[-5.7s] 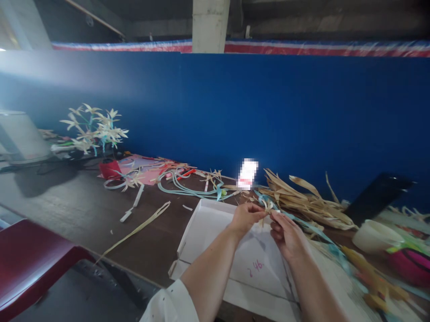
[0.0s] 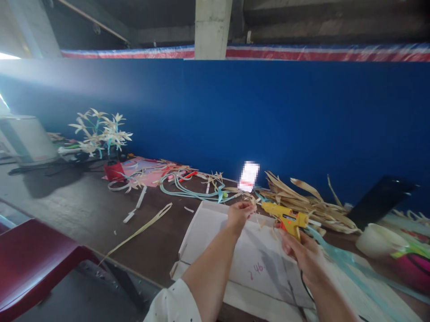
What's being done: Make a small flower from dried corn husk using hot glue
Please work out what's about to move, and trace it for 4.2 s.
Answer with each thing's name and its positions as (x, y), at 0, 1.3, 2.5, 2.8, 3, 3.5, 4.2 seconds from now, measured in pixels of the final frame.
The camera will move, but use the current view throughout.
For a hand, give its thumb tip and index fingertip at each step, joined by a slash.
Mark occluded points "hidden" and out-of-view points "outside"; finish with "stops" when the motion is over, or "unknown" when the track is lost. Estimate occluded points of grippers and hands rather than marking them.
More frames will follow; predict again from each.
right hand: (280, 228)/(283, 238) (282, 228)/(287, 243) (282, 229)/(290, 246) (282, 229)/(290, 246) (282, 229)/(289, 245) (280, 230)/(288, 245) (285, 229)/(286, 234)

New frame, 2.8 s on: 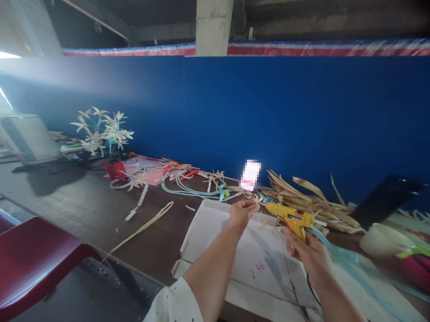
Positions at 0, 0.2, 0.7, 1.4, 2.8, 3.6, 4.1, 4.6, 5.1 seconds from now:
small corn husk flower: (257, 200) (257, 200) (257, 200) (258, 201) (259, 204) (261, 205) stops
yellow hot glue gun: (293, 217) (293, 217) (292, 217) (298, 217) (371, 273) (376, 277) stops
left hand: (260, 205)/(258, 205) (260, 205)/(257, 205) (260, 206)/(258, 205) (261, 205)/(258, 205) (263, 207)/(259, 207) (264, 206)/(259, 207) (266, 208)/(261, 209) stops
right hand: (284, 228)/(292, 245) (285, 228)/(292, 244) (283, 229)/(291, 244) (287, 228)/(288, 233) (379, 271)/(377, 259) (268, 203)/(266, 205) (266, 206)/(266, 208) (268, 206)/(271, 211) (268, 205)/(271, 210)

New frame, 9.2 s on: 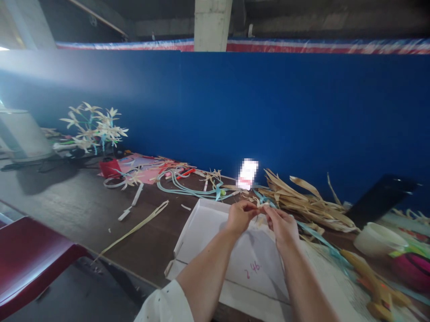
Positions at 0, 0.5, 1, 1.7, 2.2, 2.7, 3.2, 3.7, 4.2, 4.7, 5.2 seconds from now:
small corn husk flower: (260, 207) (260, 206) (260, 204) (258, 203) (257, 203) (257, 203) (245, 195) (244, 194) (248, 198) (255, 200) (261, 206)
corn husk petal: hidden hidden hidden hidden hidden hidden hidden (268, 222) (269, 221) (271, 207) (269, 206)
left hand: (261, 211)/(257, 209) (261, 209)/(257, 208) (256, 206)/(258, 207) (254, 206)/(256, 206) (253, 207)/(256, 206) (254, 208)/(257, 206) (247, 196)/(244, 199) (248, 197)/(245, 200) (250, 199)/(247, 201) (258, 204)/(253, 205) (265, 210)/(259, 210)
right hand: (264, 205)/(263, 212) (264, 205)/(263, 207) (265, 205)/(265, 209) (258, 209)/(258, 215) (255, 208)/(256, 217) (254, 209)/(255, 217) (272, 211)/(272, 217) (277, 216)/(278, 221) (270, 223)/(273, 229) (269, 210)/(270, 210) (270, 208)/(271, 208)

